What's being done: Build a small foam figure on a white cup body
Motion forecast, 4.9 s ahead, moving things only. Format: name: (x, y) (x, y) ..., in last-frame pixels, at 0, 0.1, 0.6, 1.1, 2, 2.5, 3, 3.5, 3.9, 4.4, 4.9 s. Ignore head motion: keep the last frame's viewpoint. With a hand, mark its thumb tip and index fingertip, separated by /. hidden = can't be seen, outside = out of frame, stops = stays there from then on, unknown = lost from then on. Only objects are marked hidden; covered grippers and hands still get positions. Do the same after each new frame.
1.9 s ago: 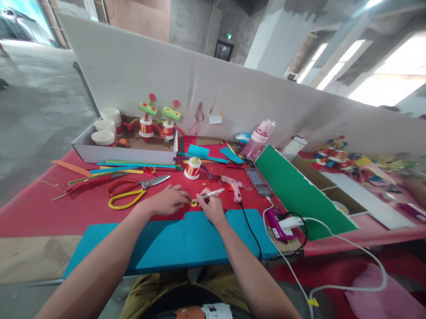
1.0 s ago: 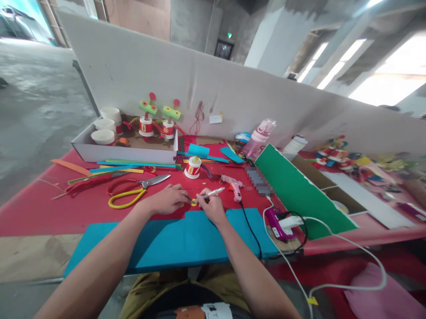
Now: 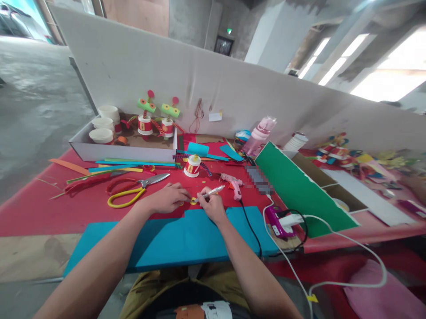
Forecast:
white marker pen: (213, 191) (213, 192) (217, 192) (214, 192) (213, 192) (213, 191) (213, 193) (213, 191) (218, 191) (200, 222) (206, 213)
small yellow foam disc: (194, 201) (194, 201) (194, 201) (194, 201) (194, 201) (194, 201) (194, 201) (194, 201) (194, 201) (194, 201) (200, 195)
left hand: (180, 202)/(192, 205) (180, 202)/(192, 205) (180, 201)/(193, 205) (181, 202)/(193, 205) (181, 201)/(192, 205) (181, 202)/(192, 205) (180, 202)/(192, 205) (181, 202)/(192, 205) (183, 201)/(193, 203) (168, 199)/(181, 202) (167, 199)/(179, 201)
right hand: (198, 194)/(200, 200) (198, 193)/(200, 200) (201, 193)/(203, 199) (200, 193)/(202, 200) (199, 193)/(201, 200) (198, 193)/(200, 199) (198, 193)/(200, 199) (199, 193)/(200, 198) (205, 189)/(204, 193) (190, 221)/(189, 210) (197, 207)/(196, 201)

